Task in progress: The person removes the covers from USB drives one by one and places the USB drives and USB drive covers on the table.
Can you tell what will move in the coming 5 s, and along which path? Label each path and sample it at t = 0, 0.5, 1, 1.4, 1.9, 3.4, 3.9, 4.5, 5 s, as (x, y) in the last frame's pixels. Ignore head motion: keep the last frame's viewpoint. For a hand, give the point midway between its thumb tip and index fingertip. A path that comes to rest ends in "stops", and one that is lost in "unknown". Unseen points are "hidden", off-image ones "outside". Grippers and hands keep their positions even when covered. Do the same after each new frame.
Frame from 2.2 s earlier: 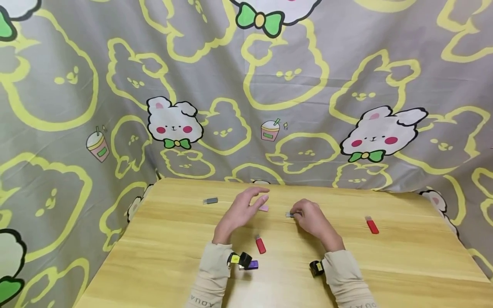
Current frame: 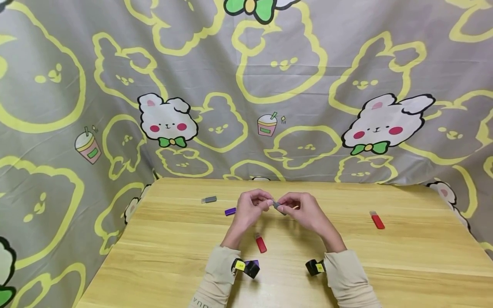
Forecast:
gray USB drive: (279, 206) (283, 205) (289, 202) stops
clear USB cap: (273, 203) (253, 195) (258, 198) (261, 200) (264, 201) (281, 203) (281, 203) hidden hidden
left hand: (270, 200) (256, 193) (260, 198) (262, 201) (267, 201) (268, 187) (244, 189) (238, 189) (238, 191)
right hand: (279, 208) (284, 206) (291, 198) (292, 199) (295, 195) (315, 204) (287, 209) (258, 204) (256, 207)

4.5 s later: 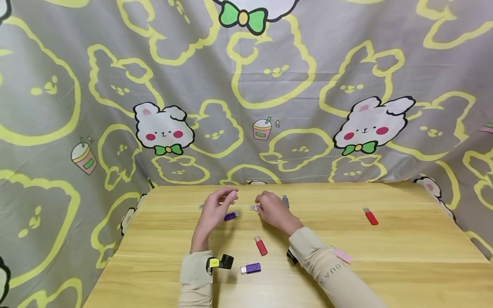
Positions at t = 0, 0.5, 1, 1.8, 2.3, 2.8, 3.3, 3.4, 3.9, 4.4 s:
pink USB drive: (257, 208) (255, 209) (260, 205) (268, 208) (267, 210) (266, 212) (270, 214) (276, 215) (279, 207) (268, 201)
clear USB cap: (252, 208) (252, 209) (256, 204) (263, 205) (261, 208) (260, 209) (257, 206) (245, 202) stops
left hand: (237, 192) (237, 195) (242, 198) (263, 205) (263, 208) (261, 210) (256, 206) (248, 203) stops
right hand: (256, 207) (254, 210) (259, 209) (266, 210) (266, 213) (266, 215) (272, 217) (275, 216) (279, 204) (270, 196)

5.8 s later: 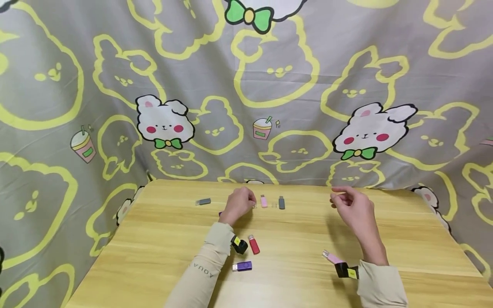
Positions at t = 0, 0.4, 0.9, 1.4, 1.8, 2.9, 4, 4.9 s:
red USB drive: (366, 223) (366, 223) (366, 223) (364, 217) (363, 219) (286, 206) (279, 211) (290, 220)
clear USB cap: hidden hidden hidden (361, 215) (359, 217) (279, 203) (274, 208) (265, 201)
left hand: (255, 204) (256, 201) (247, 195) (240, 194) (242, 195) (277, 205) (277, 210) (266, 203)
right hand: (333, 192) (345, 195) (368, 208) (366, 215) (364, 220) (287, 210) (279, 215) (289, 220)

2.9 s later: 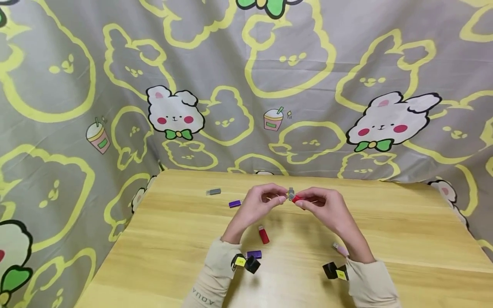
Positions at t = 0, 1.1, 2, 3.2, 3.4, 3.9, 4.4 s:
red USB drive: (297, 198) (290, 204) (301, 213) (310, 197) stops
clear USB cap: (290, 196) (285, 200) (276, 193) (278, 197) (278, 197) (294, 191) (303, 197)
left hand: (288, 197) (287, 202) (276, 195) (280, 197) (280, 196) (295, 190) (304, 195)
right hand: (298, 202) (289, 207) (299, 212) (313, 195) (316, 194) (328, 198) (337, 214)

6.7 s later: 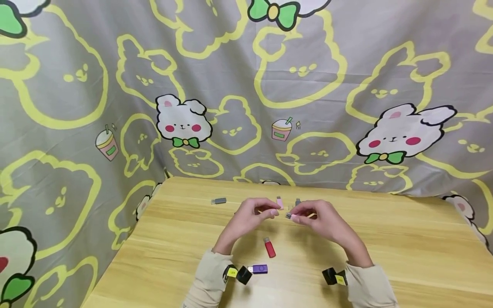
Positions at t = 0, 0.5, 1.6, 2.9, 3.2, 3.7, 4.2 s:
pink USB drive: (293, 217) (288, 217) (296, 218) (258, 201) (258, 202) (262, 201) (262, 201)
clear USB cap: (288, 216) (282, 215) (258, 203) (248, 199) (247, 199) (250, 202) (255, 201)
left hand: (280, 212) (285, 216) (262, 204) (248, 200) (247, 200) (251, 202) (255, 201)
right hand: (292, 219) (287, 219) (294, 219) (258, 198) (257, 198) (265, 190) (290, 202)

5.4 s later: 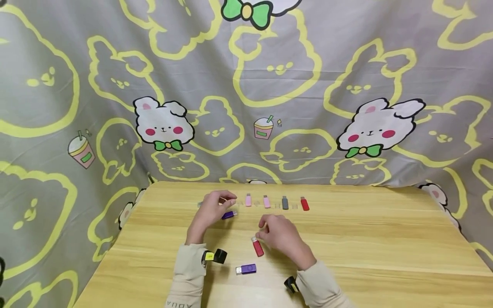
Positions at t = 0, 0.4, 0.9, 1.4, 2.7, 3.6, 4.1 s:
red USB drive: (258, 248) (259, 240) (260, 229) (263, 222) (263, 225) (250, 219) (249, 218)
clear USB cap: (254, 240) (252, 240) (255, 226) (256, 216) (223, 204) (235, 217) (240, 219)
left hand: (235, 201) (234, 203) (244, 206) (257, 215) (224, 204) (235, 217) (242, 220)
right hand: (258, 235) (254, 245) (258, 233) (261, 221) (262, 223) (252, 215) (256, 215)

